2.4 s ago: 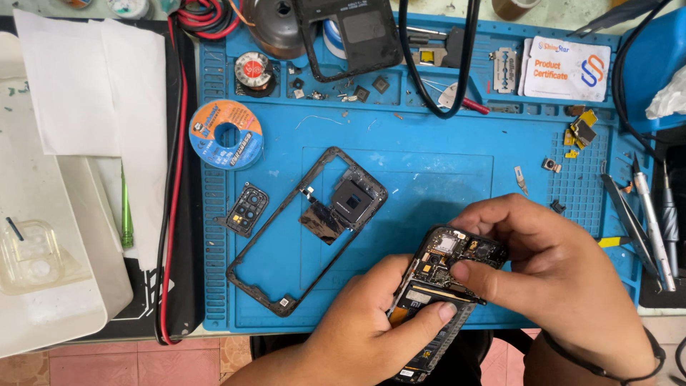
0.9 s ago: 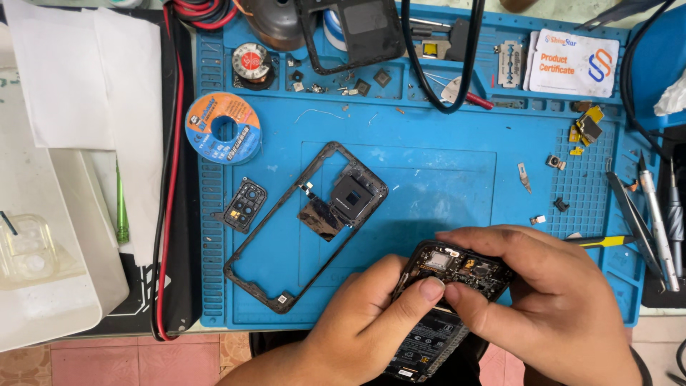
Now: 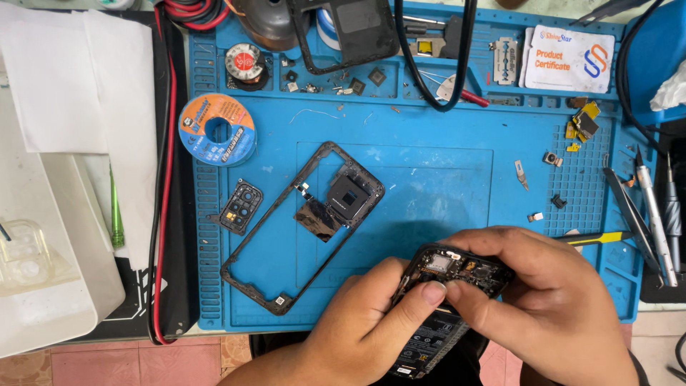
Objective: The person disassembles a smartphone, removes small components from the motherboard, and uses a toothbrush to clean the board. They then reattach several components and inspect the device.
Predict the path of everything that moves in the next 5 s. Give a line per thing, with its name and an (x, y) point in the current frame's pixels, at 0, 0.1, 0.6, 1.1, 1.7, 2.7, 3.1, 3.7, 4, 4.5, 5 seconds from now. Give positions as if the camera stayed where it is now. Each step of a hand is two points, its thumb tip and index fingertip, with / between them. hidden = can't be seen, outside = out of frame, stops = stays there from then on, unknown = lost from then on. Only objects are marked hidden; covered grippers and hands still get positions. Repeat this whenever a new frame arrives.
opened smartphone with exposed motherboard and battery: (442, 314) (442, 315) (442, 318) (446, 317) (451, 316) (442, 310) (436, 292) (429, 292) (427, 292) (407, 291) (373, 265)
left hand: (435, 292)/(421, 303) (434, 295)/(418, 306) (431, 306)/(428, 299) (437, 311)/(436, 303) (445, 313)/(441, 301) (436, 339)/(441, 301) (435, 309)/(432, 250) (429, 308)/(429, 245) (427, 308)/(427, 245) (407, 301)/(403, 243) (375, 269)/(356, 218)
right hand: (457, 296)/(452, 253) (461, 302)/(449, 253) (453, 312)/(451, 277) (456, 313)/(451, 282) (466, 315)/(467, 289) (464, 303)/(468, 279) (452, 267)/(450, 245) (441, 269)/(439, 240) (439, 264)/(438, 238) (415, 261)/(416, 237) (533, 207)/(540, 187)

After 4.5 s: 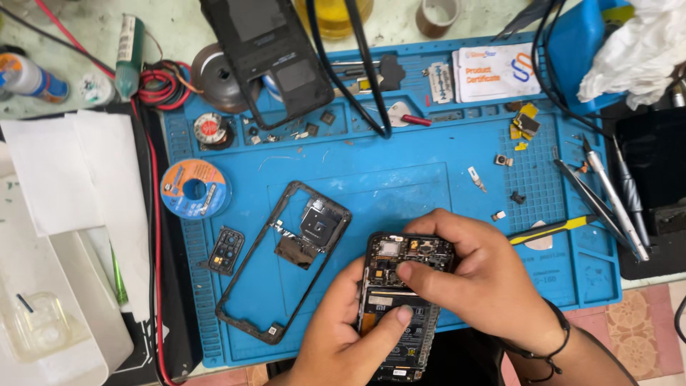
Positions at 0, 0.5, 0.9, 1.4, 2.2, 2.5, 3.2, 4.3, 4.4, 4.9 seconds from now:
opened smartphone with exposed motherboard and battery: (403, 305) (369, 284) (353, 275) (342, 274) (339, 276) (339, 278) (343, 283) (347, 292) (348, 291) (396, 282)
tiny camera module with silver connector: (498, 216) (498, 216) (507, 211) (518, 205) (493, 228) (493, 232) (532, 263) (505, 268) (503, 267) (470, 232)
left hand: (404, 314)/(393, 258) (370, 287)/(347, 240) (358, 276)/(334, 232) (347, 276)/(323, 238) (343, 280)/(318, 240) (344, 280)/(318, 236) (349, 286)/(325, 244) (352, 299)/(331, 249) (352, 299)/(329, 244) (397, 290)/(388, 241)
right hand: (405, 274)/(403, 251) (508, 204)/(511, 184) (472, 217)/(472, 201) (512, 213)/(502, 195) (485, 247)/(477, 223) (481, 253)/(476, 228) (510, 276)/(526, 260) (492, 281)/(506, 267) (490, 281)/(503, 266) (480, 238)/(481, 222)

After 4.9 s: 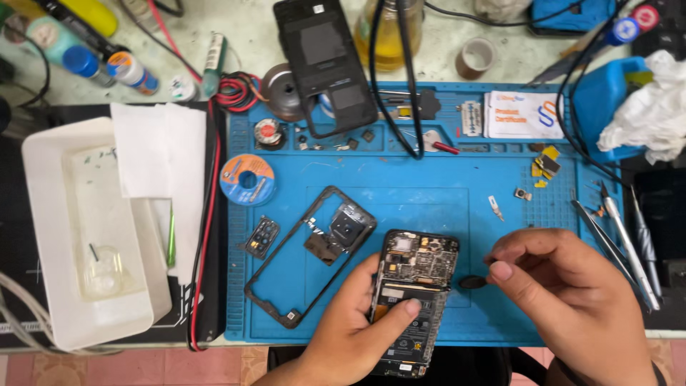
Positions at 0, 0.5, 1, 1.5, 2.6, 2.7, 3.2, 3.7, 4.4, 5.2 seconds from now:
opened smartphone with exposed motherboard and battery: (412, 300) (425, 296) (418, 302) (414, 307) (417, 311) (416, 312) (417, 318) (418, 317) (420, 317) (406, 323)
tiny camera module with silver connector: (491, 261) (434, 266) hidden hidden hidden hidden hidden hidden hidden hidden
left hand: (412, 308)/(408, 260) (418, 297)/(423, 251) (392, 275)/(420, 261) (386, 276)/(410, 282) (386, 278)/(402, 283) (385, 279)/(400, 282) (385, 282)/(399, 287) (378, 281)/(409, 274) (382, 284)/(405, 285) (370, 289)/(392, 283)
right hand: (499, 271)/(502, 255) (446, 282)/(452, 259) (414, 279)/(419, 258) (412, 289)/(414, 268) (418, 288)/(428, 261) (434, 275)/(452, 245) (429, 292)/(439, 243) (434, 288)/(443, 247) (438, 289)/(450, 248) (421, 292)/(434, 249)

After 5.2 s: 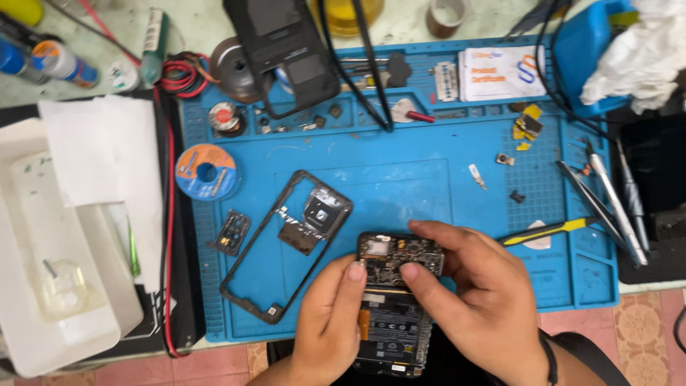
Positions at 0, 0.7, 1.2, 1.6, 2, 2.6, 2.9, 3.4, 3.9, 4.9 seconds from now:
opened smartphone with exposed motherboard and battery: (396, 302) (394, 284) (399, 281) (386, 283) (382, 281) (402, 277) (401, 277) (409, 276) (414, 274) (394, 273)
square camera module with round lens: (503, 160) (503, 160) (546, 174) (583, 186) (580, 216) (397, 223) (399, 222) (401, 220) (407, 219) (382, 224)
left hand: (356, 272)/(380, 264) (394, 293)/(380, 238) (401, 290)/(391, 238) (386, 291)/(373, 241) (384, 288)/(372, 239) (408, 287)/(396, 230) (408, 285)/(398, 227) (413, 287)/(408, 233) (418, 286)/(415, 234) (397, 284)/(391, 224)
right hand: (408, 271)/(417, 225) (513, 172)/(508, 150) (515, 158)/(516, 146) (612, 187)/(601, 148) (604, 218)/(584, 150) (410, 228)/(396, 184) (412, 233)/(386, 196) (423, 222)/(413, 199) (434, 223)/(422, 201) (396, 230)/(388, 216)

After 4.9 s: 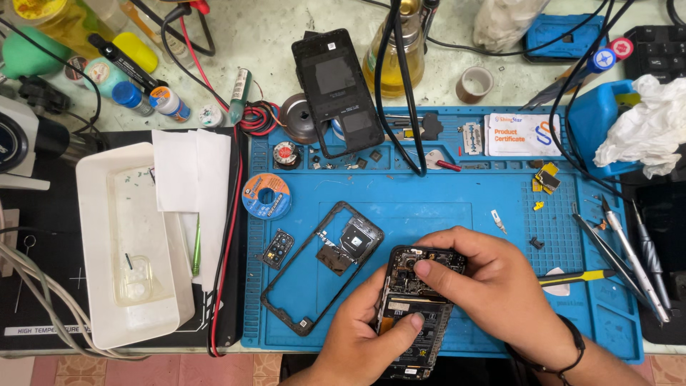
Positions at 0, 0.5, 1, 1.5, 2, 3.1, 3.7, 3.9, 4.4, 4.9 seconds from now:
opened smartphone with exposed motherboard and battery: (417, 311) (421, 323) (422, 326) (422, 327) (424, 327) (425, 325) (424, 323) (425, 322) (424, 316) (414, 313)
square camera module with round lens: (408, 262) (416, 278) (417, 281) (419, 284) (423, 287) (423, 286) (421, 278) (418, 276) (414, 268) (406, 264)
left hand: (419, 322)/(416, 263) (422, 335)/(419, 275) (424, 341)/(423, 279) (423, 343)/(426, 282) (425, 344)/(427, 283) (426, 341)/(429, 282) (423, 340)/(424, 278) (423, 337)/(421, 275) (421, 328)/(421, 268) (414, 325)/(415, 270)
right hand: (422, 269)/(414, 255) (427, 287)/(426, 257) (430, 291)/(426, 272) (434, 290)/(429, 279) (439, 294)/(433, 278) (432, 307)/(432, 277) (440, 299)/(429, 269) (435, 288)/(426, 267) (428, 276)/(422, 260) (421, 273)/(414, 260)

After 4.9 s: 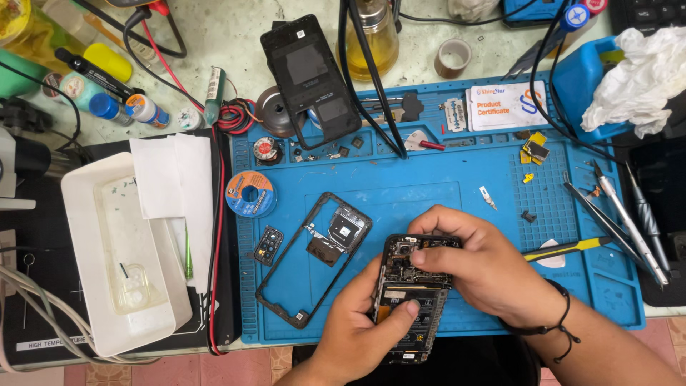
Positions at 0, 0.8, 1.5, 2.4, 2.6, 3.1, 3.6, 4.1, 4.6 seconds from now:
opened smartphone with exposed motherboard and battery: (414, 297) (399, 276) (420, 272) (418, 276) (404, 263) (392, 250) stops
square camera module with round lens: (403, 249) (368, 226) (395, 217) (394, 224) (374, 205) (353, 195) (352, 196) (350, 198) (356, 202)
left hand: (415, 308)/(412, 254) (401, 285)/(386, 231) (423, 310)/(407, 235) (425, 312)/(409, 240) (415, 301)/(391, 229) (405, 284)/(375, 221) (407, 285)/(372, 222) (405, 286)/(373, 224) (410, 294)/(376, 228)
right hand: (418, 257)/(410, 244) (429, 283)/(423, 259) (465, 270)/(447, 249) (450, 272)/(449, 254) (453, 250)/(438, 233) (458, 332)/(446, 279) (445, 326)/(443, 287) (446, 327)/(442, 287) (446, 329)/(442, 294)

